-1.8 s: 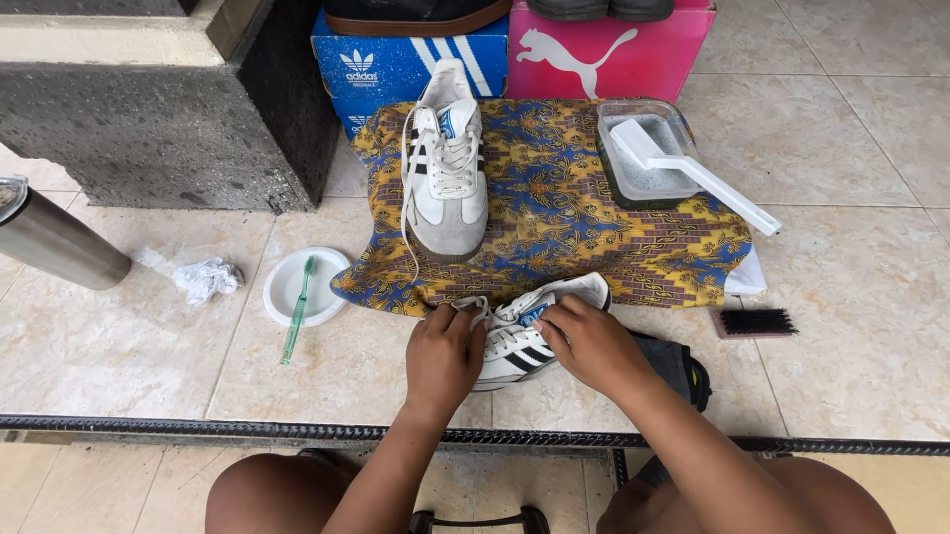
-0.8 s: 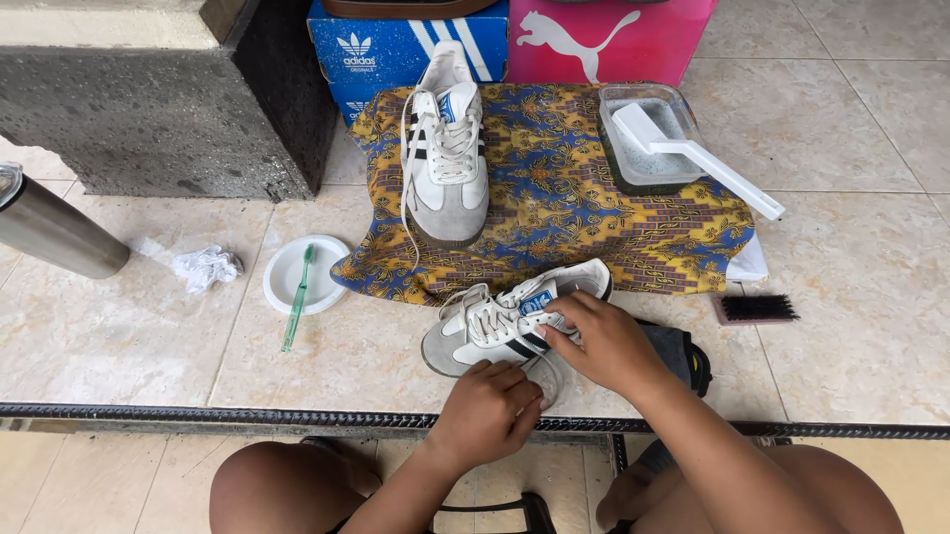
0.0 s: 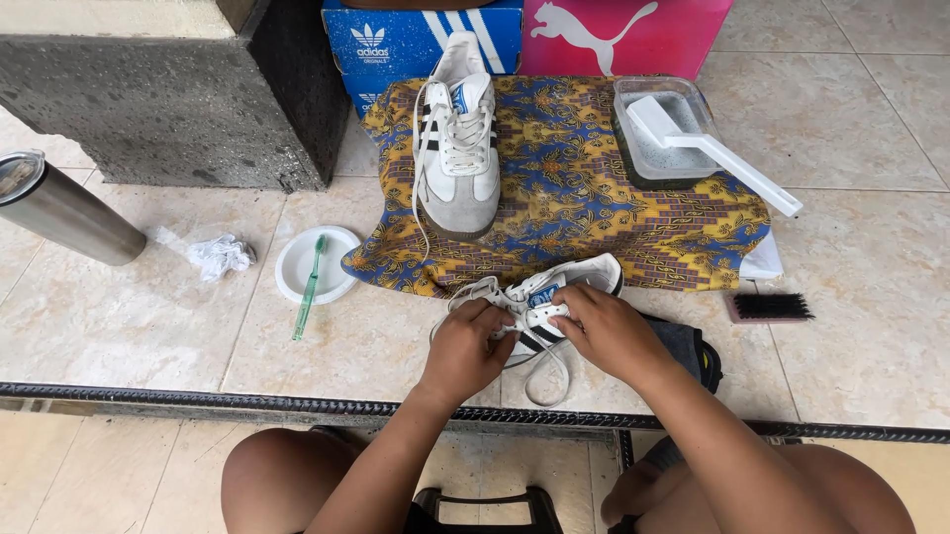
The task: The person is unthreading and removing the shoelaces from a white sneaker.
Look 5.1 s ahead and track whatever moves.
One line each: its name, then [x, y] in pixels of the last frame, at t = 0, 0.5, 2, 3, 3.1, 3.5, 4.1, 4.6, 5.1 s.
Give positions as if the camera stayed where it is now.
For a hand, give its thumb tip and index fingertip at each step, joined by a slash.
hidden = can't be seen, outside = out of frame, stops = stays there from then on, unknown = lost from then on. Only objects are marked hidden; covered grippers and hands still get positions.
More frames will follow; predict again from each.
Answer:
white shoelace: [506, 313] [512, 311] [512, 310] [491, 299] [490, 299] [490, 301] [493, 311] [507, 322] [491, 304]
left hand: [512, 336]/[509, 326] [549, 337]/[519, 316] [519, 316]/[517, 320] [529, 329]/[519, 334] [536, 342]/[525, 348] [542, 338]/[522, 336] [556, 346]/[531, 351] [548, 421]/[538, 425] [541, 327]/[530, 337]

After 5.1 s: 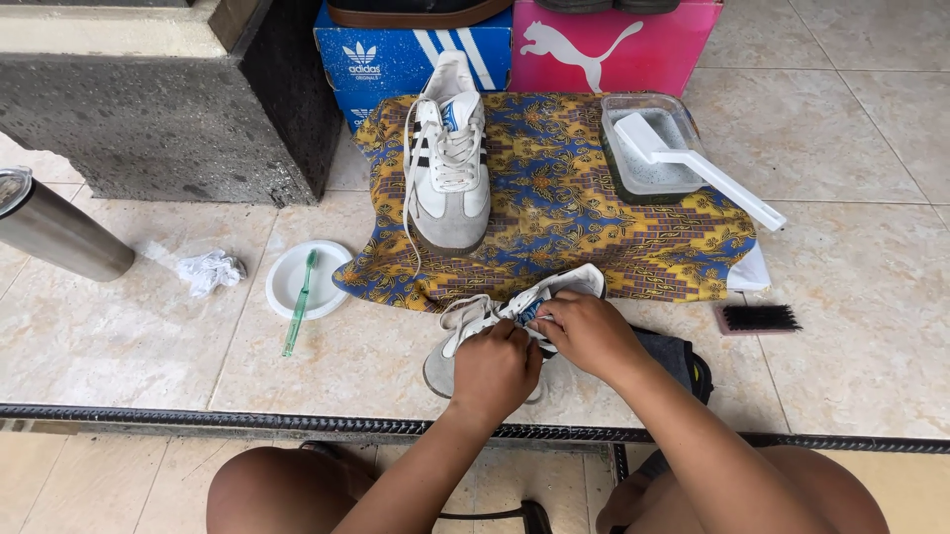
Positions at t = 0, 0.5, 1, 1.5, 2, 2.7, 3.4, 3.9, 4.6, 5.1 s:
white shoelace: [481, 319] [491, 345] [480, 320] [483, 320] [487, 331] [493, 338] [494, 323] [497, 337] stops
left hand: [530, 341]/[520, 351] [472, 380]/[469, 393] [528, 344]/[520, 347] [517, 355]/[515, 359] [526, 370]/[509, 369] [502, 390]/[501, 395] [517, 348]/[515, 355] [472, 344]/[471, 351] [501, 341]/[496, 334] [496, 332]/[497, 317]
right hand: [539, 323]/[540, 318] [531, 325]/[550, 321] [550, 326]/[547, 320] [550, 324]/[549, 318] [540, 331]/[540, 319] [541, 330]/[541, 320] [547, 330]/[542, 320] [546, 329]/[539, 319] [543, 339]/[536, 322] [551, 347]/[546, 335]

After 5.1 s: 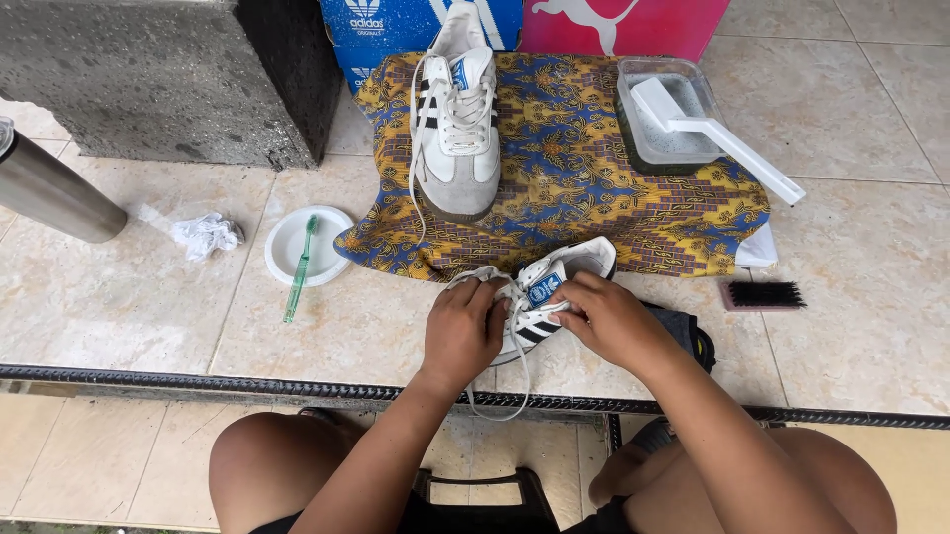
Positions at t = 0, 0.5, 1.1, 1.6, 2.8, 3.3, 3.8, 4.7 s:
white shoelace: [508, 303] [511, 296] [525, 331] [515, 304] [510, 303] [521, 305] stops
left hand: [504, 301]/[506, 286] [537, 334]/[509, 356] [514, 288]/[517, 287] [493, 303]/[489, 309] [478, 285]/[469, 276] [506, 281]/[514, 274] [498, 277]/[503, 267] [507, 280]/[512, 278]
right hand: [559, 317]/[555, 306] [552, 309]/[551, 301] [548, 278]/[532, 269] stops

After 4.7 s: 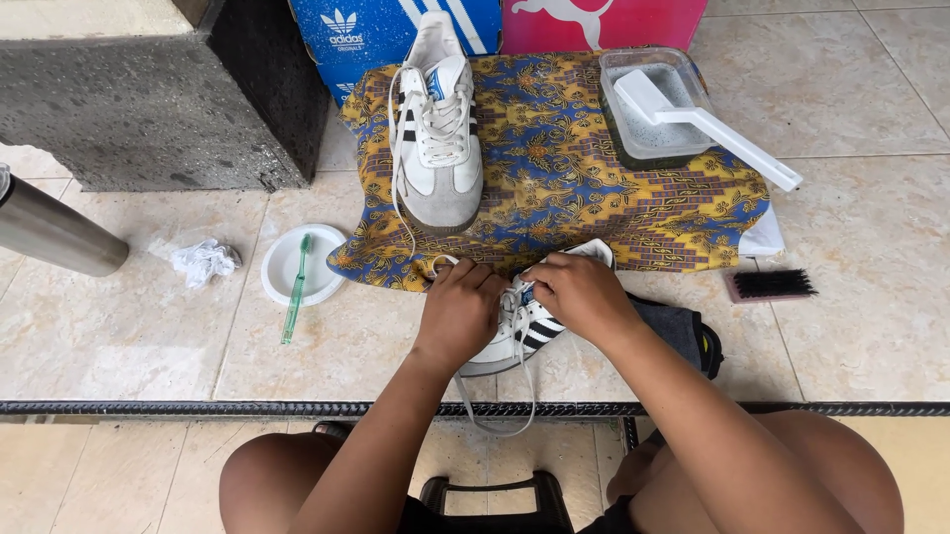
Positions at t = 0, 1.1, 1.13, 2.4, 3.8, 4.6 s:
white shoelace: [511, 311] [489, 309] [486, 310] [511, 316] [500, 304] [499, 290]
left hand: [498, 289]/[503, 287] [427, 263]/[429, 263] [423, 264]/[425, 261] [504, 305]/[485, 293] [492, 318]/[486, 322] [481, 303]/[473, 297]
right hand: [541, 284]/[527, 280] [543, 286]/[531, 283] [542, 286]/[530, 282] [536, 286]/[530, 282] [526, 298]/[517, 299] [540, 287]/[532, 288]

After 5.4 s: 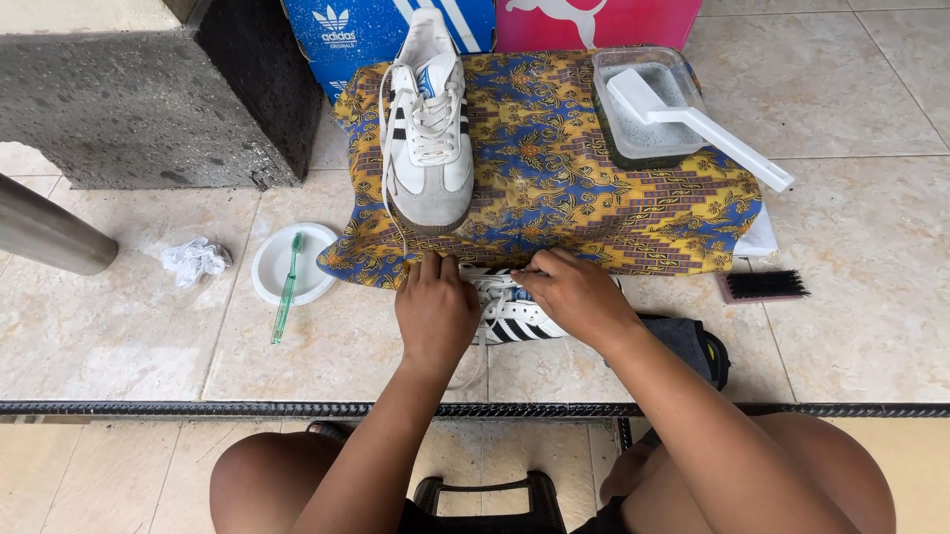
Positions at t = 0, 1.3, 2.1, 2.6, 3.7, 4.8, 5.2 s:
left hand: [460, 286]/[452, 271] [480, 277]/[477, 277] [475, 274]/[476, 271] [486, 279]/[493, 265] [470, 267]/[475, 264] [451, 259]/[449, 260] [496, 277]/[497, 273]

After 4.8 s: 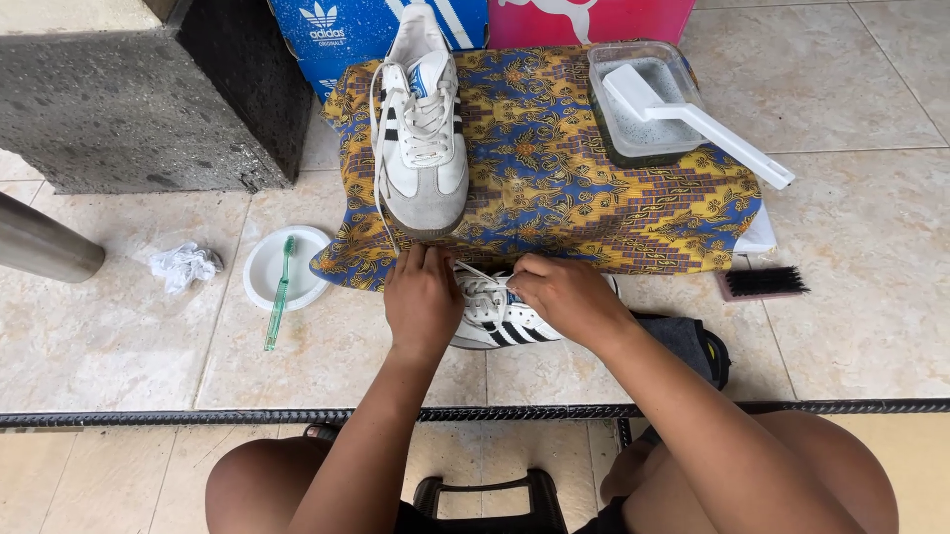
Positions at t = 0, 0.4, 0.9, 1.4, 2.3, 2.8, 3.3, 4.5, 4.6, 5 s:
white shoelace: [484, 291] [494, 298] [471, 302] [457, 290] [453, 289] [454, 286] [475, 296] [472, 299] [471, 302] [464, 307]
left hand: [446, 262]/[445, 263] [493, 279]/[494, 276] [439, 249]/[438, 247] [499, 317]/[494, 310] [487, 317]/[493, 311] [488, 309]/[482, 313] [474, 311]/[472, 312] [487, 321]/[480, 318] [486, 319]/[482, 321] [482, 330]/[472, 327]
right hand: [518, 288]/[517, 292] [519, 286]/[516, 288] [518, 291]/[513, 290] [518, 287]/[525, 282] [522, 316]/[528, 305] [512, 319]/[519, 304] [511, 314]/[514, 309] [506, 325]/[507, 309] stops

